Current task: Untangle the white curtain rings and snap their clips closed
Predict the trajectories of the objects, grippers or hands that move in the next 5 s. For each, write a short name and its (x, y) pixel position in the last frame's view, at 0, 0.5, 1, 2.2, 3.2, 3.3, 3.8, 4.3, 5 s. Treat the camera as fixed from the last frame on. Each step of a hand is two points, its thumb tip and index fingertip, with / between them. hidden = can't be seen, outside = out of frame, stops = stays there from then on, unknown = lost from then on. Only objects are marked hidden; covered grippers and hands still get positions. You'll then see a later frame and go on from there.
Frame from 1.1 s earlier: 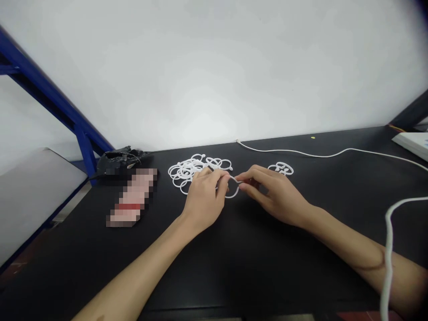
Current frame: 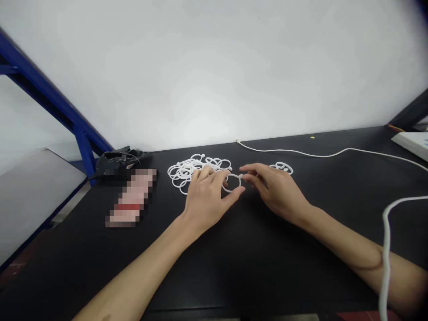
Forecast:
white curtain ring: hidden (276, 174) (232, 183) hidden hidden hidden hidden hidden hidden
white curtain ring: hidden hidden (273, 172) (274, 175) (231, 186) (231, 185) (231, 185) hidden hidden
left hand: (240, 187)/(231, 174) (214, 173)/(212, 157) (236, 189)/(237, 168) (228, 178)/(222, 166) (238, 189)/(236, 175) (237, 188)/(236, 174) (239, 184)/(235, 175) (232, 178)/(228, 165) (259, 219)/(261, 208)
right hand: (248, 173)/(243, 170) (272, 164)/(273, 164) (246, 188)/(228, 179) (264, 163)/(267, 158) (242, 187)/(239, 182) (243, 187)/(238, 181) (242, 182)/(241, 182) (244, 178)/(241, 167) (249, 183)/(247, 173)

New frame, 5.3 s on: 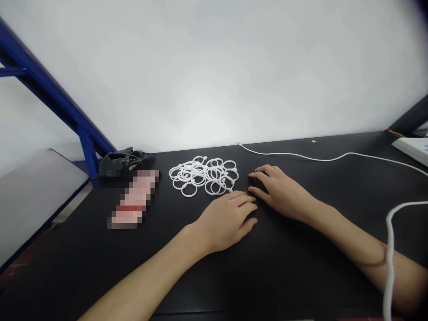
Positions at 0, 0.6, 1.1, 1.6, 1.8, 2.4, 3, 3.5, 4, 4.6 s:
left hand: (256, 220)/(259, 210) (257, 220)/(258, 208) (257, 221)/(258, 209) (255, 217)/(256, 208) (175, 168)/(184, 165) (120, 178)/(137, 176) (102, 206)/(121, 217) (107, 209)/(126, 220) (109, 203)/(126, 213) (227, 189)/(229, 179)
right hand: (252, 187)/(249, 176) (252, 188)/(250, 176) (251, 188)/(249, 175) (251, 188)/(249, 176) (251, 188)/(249, 176) (249, 187)/(248, 176) (249, 187)/(247, 176) (249, 188)/(248, 176) (249, 188)/(248, 176) (243, 188)/(237, 174)

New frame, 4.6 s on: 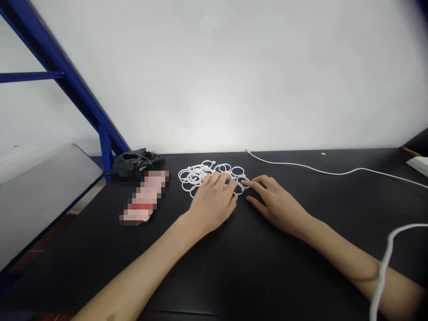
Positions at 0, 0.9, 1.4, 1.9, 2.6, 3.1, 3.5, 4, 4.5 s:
white curtain ring: hidden (248, 197) (257, 210) (249, 199) (240, 182) (266, 174) stops
white curtain ring: hidden (238, 188) (238, 188) (238, 188) (238, 188) (237, 190) (241, 194) (252, 210) (257, 204)
left hand: (235, 196)/(237, 186) (246, 198)/(246, 204) (260, 212)/(253, 222) (254, 205)/(246, 214) (239, 192)/(241, 194) (240, 194)/(241, 185) (247, 200)/(243, 198) (259, 211)/(245, 215) (258, 214)/(253, 213)
right hand: (250, 196)/(245, 182) (251, 207)/(257, 207) (250, 227)/(268, 225) (246, 210)/(262, 214) (250, 193)/(245, 189) (274, 179)/(268, 176) (268, 187)/(257, 176) (257, 213)/(254, 211) (250, 211)/(259, 209)

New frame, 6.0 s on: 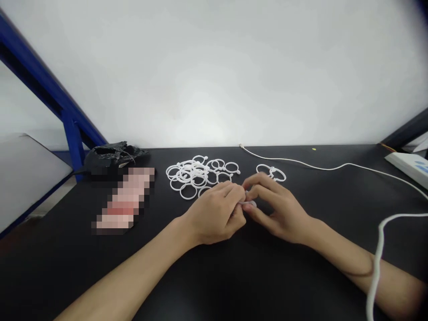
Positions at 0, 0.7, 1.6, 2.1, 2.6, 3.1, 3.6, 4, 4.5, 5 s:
white curtain ring: (247, 202) hidden hidden hidden (253, 207) (276, 177) stops
white curtain ring: hidden hidden hidden hidden hidden hidden (257, 210) (262, 233) (276, 181) hidden
white curtain ring: hidden hidden hidden hidden hidden hidden (216, 193) (216, 193) (229, 193) (242, 194)
left hand: (239, 205)/(242, 212) (248, 217)/(237, 232) (260, 219)/(236, 230) (258, 218)/(238, 234) (245, 201)/(247, 203) (231, 193)/(225, 196) (249, 207)/(245, 217) (261, 221)/(235, 234) (231, 190)/(226, 189) (240, 204)/(240, 208)
right hand: (245, 208)/(248, 206) (254, 224)/(257, 235) (239, 256)/(253, 233) (238, 254)/(258, 237) (248, 218)/(256, 215) (260, 183)/(262, 175) (245, 215)/(259, 220) (239, 246)/(252, 247) (262, 178)/(270, 183) (250, 195)/(250, 184)

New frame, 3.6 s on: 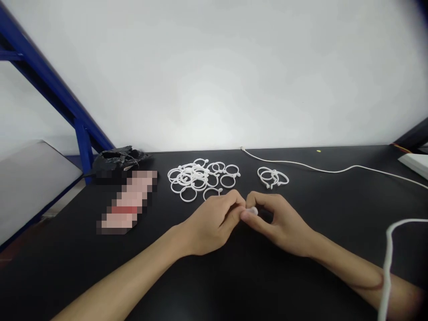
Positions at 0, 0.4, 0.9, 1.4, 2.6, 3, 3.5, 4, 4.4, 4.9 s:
white curtain ring: (251, 211) (254, 234) (274, 183) hidden (285, 189) stops
white curtain ring: (212, 194) (212, 194) (225, 195) (238, 196) (241, 232) (259, 205) (271, 187) (267, 187) stops
white curtain ring: (227, 181) (227, 181) (227, 181) (227, 181) (227, 181) (227, 181) (228, 182) (244, 193) hidden hidden
left hand: (245, 209)/(241, 219) (255, 223)/(230, 236) (229, 192)/(224, 191) (237, 206)/(237, 210) (258, 235)/(233, 235) (254, 225)/(233, 233) (233, 198)/(232, 187) (237, 197)/(238, 205) (252, 215)/(233, 232) (261, 226)/(234, 243)
right hand: (241, 216)/(255, 222) (234, 247)/(248, 249) (260, 180)/(269, 185) (247, 197)/(248, 186) (256, 237)/(243, 241) (250, 235)/(244, 237) (264, 188)/(271, 187) (244, 201)/(240, 194) (238, 247)/(252, 233) (233, 262)/(251, 244)

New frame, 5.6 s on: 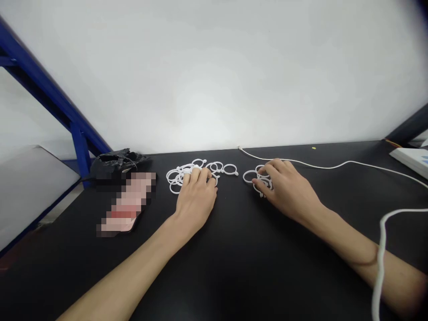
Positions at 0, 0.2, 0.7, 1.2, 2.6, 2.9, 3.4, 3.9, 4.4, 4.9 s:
white curtain ring: (251, 177) (241, 180) stops
white curtain ring: (211, 180) (226, 182) (231, 204) (240, 239) (262, 174) (262, 174) (262, 174) hidden hidden hidden
white curtain ring: (230, 169) (230, 169) (230, 169) (230, 169) hidden hidden hidden (246, 174) (235, 174) (235, 174)
left hand: (215, 186)/(215, 187) (226, 191)/(227, 196) (247, 207)/(232, 225) (253, 217)/(231, 242) (231, 197)/(237, 191) (248, 208)/(226, 224) (250, 209)/(225, 239) (220, 184)/(224, 174) (222, 183)/(226, 186) (244, 203)/(228, 226)
right hand: (256, 179)/(259, 175) (250, 185)/(250, 176) (237, 218)/(244, 229) (230, 253)/(244, 253) (237, 201)/(237, 203) (238, 220)/(246, 230) (232, 221)/(257, 227) (246, 182)/(250, 187) (240, 189)/(236, 177) (226, 228)/(234, 234)

